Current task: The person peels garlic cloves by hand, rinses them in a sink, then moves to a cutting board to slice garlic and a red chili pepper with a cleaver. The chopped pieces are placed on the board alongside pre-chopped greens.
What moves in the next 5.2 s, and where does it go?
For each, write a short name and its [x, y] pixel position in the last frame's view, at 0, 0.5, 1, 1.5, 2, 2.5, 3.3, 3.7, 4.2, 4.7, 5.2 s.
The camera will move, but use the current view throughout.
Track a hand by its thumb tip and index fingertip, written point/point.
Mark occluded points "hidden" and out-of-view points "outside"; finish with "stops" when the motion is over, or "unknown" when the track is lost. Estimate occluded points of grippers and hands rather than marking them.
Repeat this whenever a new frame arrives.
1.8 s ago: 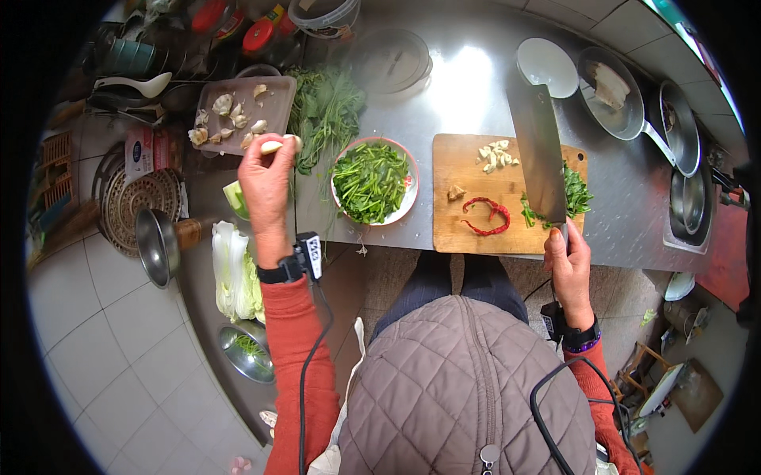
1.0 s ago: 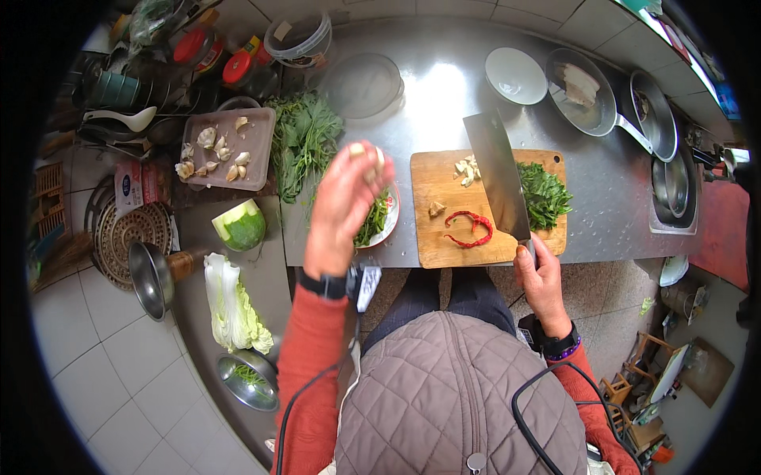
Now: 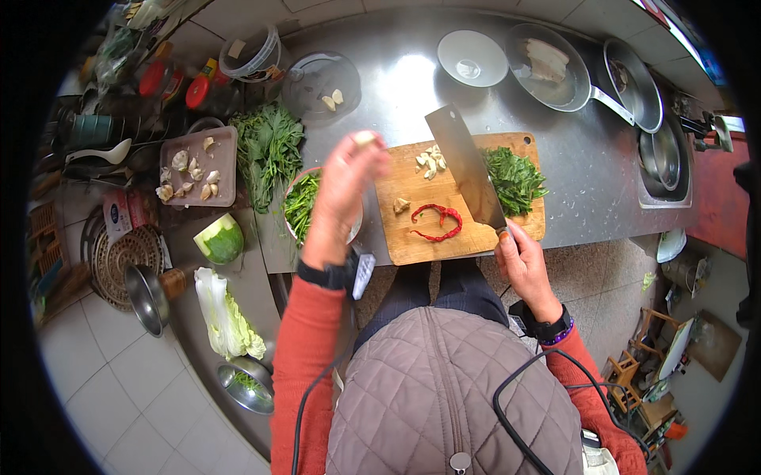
steel cleaver: [467, 169] [446, 181] [433, 187] [440, 184] [430, 186] [437, 180] [438, 183] [439, 182] [439, 182] [439, 182] [432, 184]
peeled garlic clove: [364, 138] [415, 178] [417, 177] [419, 176] hidden hidden hidden hidden hidden hidden hidden
left hand: [375, 148]/[379, 136] [413, 185]/[413, 178] [405, 186]/[401, 178] [410, 187]/[412, 178] [408, 188]/[410, 179] [413, 182]/[415, 178] [410, 182]/[411, 178] [411, 182]/[413, 177] [411, 184]/[412, 178] [412, 184]/[413, 179] [410, 188]/[410, 184]
right hand: [500, 234]/[491, 216] [489, 240]/[487, 217] [481, 234]/[477, 217] [486, 238]/[484, 217] [480, 234]/[479, 214] [478, 226]/[477, 207] [481, 232]/[481, 214] [484, 230]/[483, 213] [485, 230]/[486, 217] [484, 226]/[486, 217] [476, 227]/[478, 217]

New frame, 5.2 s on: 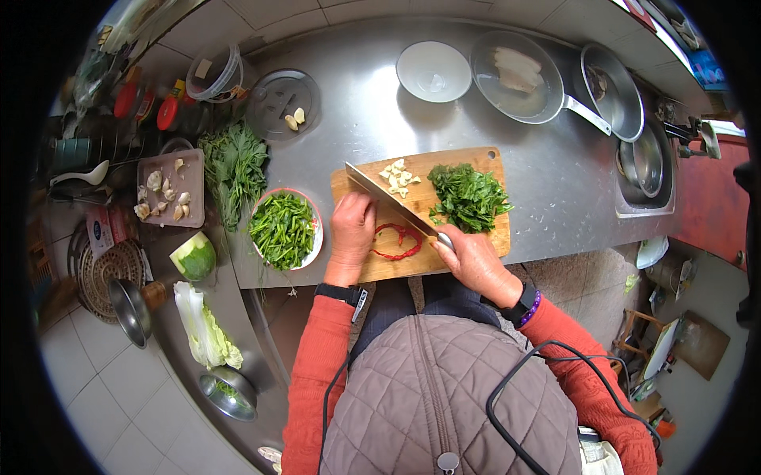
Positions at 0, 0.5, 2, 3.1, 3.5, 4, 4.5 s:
steel cleaver: [392, 202] [401, 204] [412, 218] [383, 219] stops
left hand: [372, 205]/[372, 202] [333, 192]/[333, 185] [399, 242]/[400, 226] [360, 214]/[360, 209] stops
right hand: [436, 245]/[439, 234] [456, 258]/[454, 230] [467, 263]/[458, 240] [448, 258]/[440, 236] [450, 263]/[441, 240] [451, 264]/[444, 242] [444, 264]/[438, 240]

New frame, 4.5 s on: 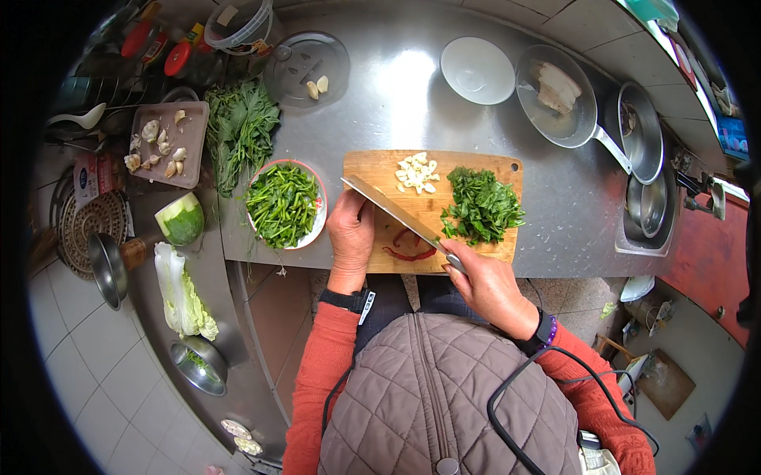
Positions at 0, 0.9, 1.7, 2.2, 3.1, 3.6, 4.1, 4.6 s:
steel cleaver: [394, 213] [380, 198] [373, 193] [387, 202] [385, 202] [374, 192] [381, 200] [381, 199]
right hand: [449, 269]/[447, 244] [436, 249]/[432, 228] [427, 242]/[424, 223] [445, 256]/[441, 236] [440, 253]/[436, 231] [433, 246]/[428, 222] [438, 253]/[434, 232] [437, 253]/[433, 230]

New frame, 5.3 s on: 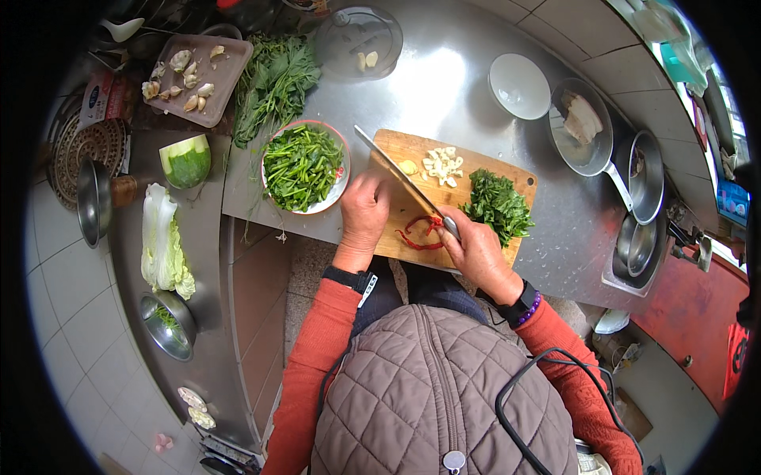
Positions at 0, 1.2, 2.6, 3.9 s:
left hand: [384, 183]/[385, 177] [384, 181]/[385, 176] [379, 184]/[381, 181] [385, 205]/[384, 195]

